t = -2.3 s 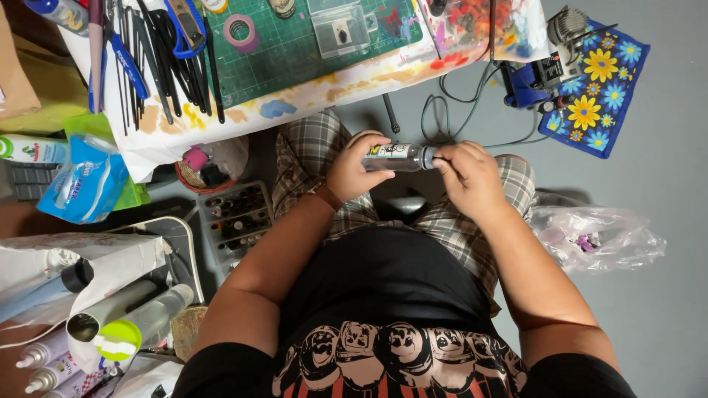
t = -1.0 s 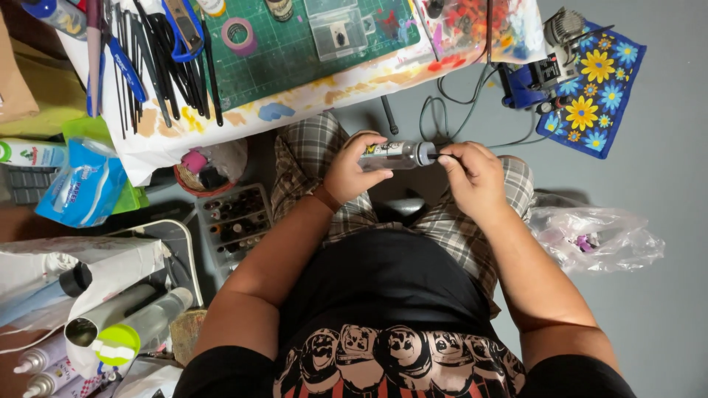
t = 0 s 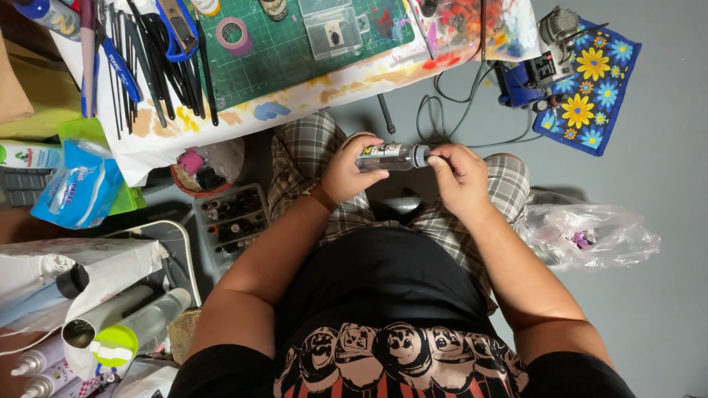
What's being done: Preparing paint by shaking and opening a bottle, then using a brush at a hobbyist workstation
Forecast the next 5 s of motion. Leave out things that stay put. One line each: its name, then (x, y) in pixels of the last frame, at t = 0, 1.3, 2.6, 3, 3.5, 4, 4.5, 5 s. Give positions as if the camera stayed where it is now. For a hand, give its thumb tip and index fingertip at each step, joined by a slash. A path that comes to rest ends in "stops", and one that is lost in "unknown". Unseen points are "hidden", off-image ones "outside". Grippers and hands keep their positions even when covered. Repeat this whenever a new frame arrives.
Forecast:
clear plastic bottle with label: (392, 157) (392, 151) (405, 145) (403, 73) outside outside outside outside
black-handled paintbrush: (433, 155) (447, 145) (514, 138) (553, 131) (572, 143) (567, 138) (556, 126) (545, 130)
left hand: (387, 172)/(380, 142) (387, 170)/(381, 135) (400, 169)/(401, 128) (427, 100)/(424, 52) outside outside outside outside
right hand: (431, 154)/(430, 155) (477, 148)/(476, 141) (578, 140)/(574, 139) (608, 146)/(605, 153) (614, 159)/(604, 164) (610, 157)/(599, 163) (601, 145)/(589, 158) (586, 145)/(580, 151)

